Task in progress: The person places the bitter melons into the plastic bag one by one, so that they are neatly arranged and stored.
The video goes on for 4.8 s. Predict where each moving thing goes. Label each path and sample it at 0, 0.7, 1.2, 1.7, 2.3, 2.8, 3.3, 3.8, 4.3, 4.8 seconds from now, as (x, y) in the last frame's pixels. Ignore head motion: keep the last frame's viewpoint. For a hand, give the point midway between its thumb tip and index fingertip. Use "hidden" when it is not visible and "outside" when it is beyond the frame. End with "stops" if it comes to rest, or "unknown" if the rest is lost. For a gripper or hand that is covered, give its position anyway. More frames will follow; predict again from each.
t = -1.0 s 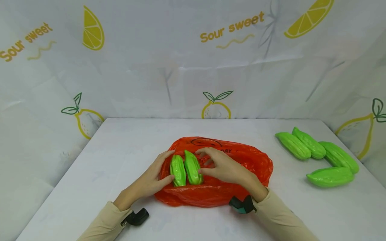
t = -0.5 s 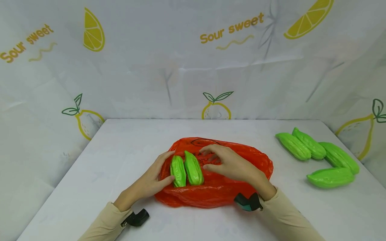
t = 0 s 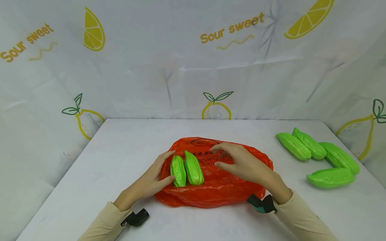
right hand: (218, 160) (233, 159) (247, 159) (264, 159) (286, 162) (298, 165) (309, 169) (314, 174) (321, 179) (327, 178)

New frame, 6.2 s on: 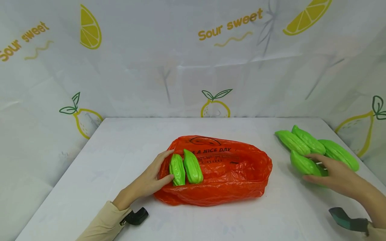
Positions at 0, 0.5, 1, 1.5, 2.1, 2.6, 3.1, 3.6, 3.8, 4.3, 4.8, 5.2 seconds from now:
green bitter melon: (308, 167) (303, 163) (297, 163) (293, 162) (286, 160) (273, 154) (265, 149) (252, 147) (247, 147) (235, 149) (224, 152) (218, 155)
right hand: (310, 168) (305, 164) (299, 162) (296, 162) (289, 160) (275, 155) (266, 151) (252, 149) (246, 148) (233, 150) (224, 152) (219, 155)

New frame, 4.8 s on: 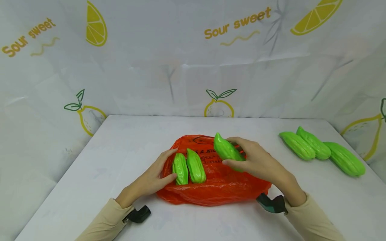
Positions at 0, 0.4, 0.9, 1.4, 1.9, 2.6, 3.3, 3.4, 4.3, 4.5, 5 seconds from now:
green bitter melon: (229, 153) (222, 155) (215, 157) (213, 161) (210, 166) stops
right hand: (227, 152) (222, 155) (217, 157) (216, 157) (215, 161) (213, 163) (217, 161) (218, 160) (231, 149) (235, 147) (251, 138)

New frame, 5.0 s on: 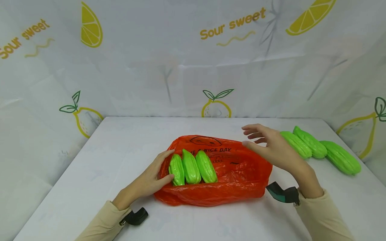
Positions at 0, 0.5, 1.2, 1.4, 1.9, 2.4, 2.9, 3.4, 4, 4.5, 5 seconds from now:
green bitter melon: (296, 145) (296, 145) (296, 145) (296, 145) (296, 145) (296, 145) (296, 145) (292, 144) (289, 145) stops
right hand: (247, 138) (259, 133) (270, 132) (273, 133) (281, 135) (287, 137) (292, 138) (295, 141) (292, 144) (293, 143) (288, 144)

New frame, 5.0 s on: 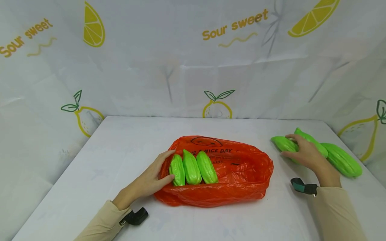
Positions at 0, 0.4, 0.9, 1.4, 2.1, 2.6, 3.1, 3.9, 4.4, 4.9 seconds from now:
green bitter melon: (288, 148) (287, 149) (285, 144) (282, 143) (280, 141) (277, 141) (275, 140) (268, 141) (262, 141) (250, 144)
right hand: (289, 146) (287, 146) (286, 140) (283, 138) (280, 136) (278, 136) (275, 135) (267, 136) (262, 137) (249, 140)

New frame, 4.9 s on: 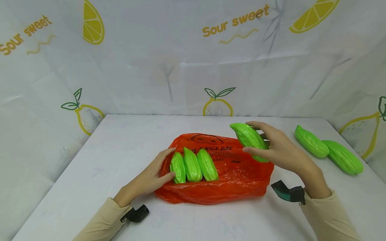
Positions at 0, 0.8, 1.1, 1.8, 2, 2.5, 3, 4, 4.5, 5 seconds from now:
green bitter melon: (251, 141) (232, 152) (229, 157) (226, 160) (224, 159) (221, 162) stops
right hand: (250, 137) (230, 150) (227, 154) (225, 155) (225, 155) (223, 156) (225, 157) (231, 157) (239, 151) (250, 144)

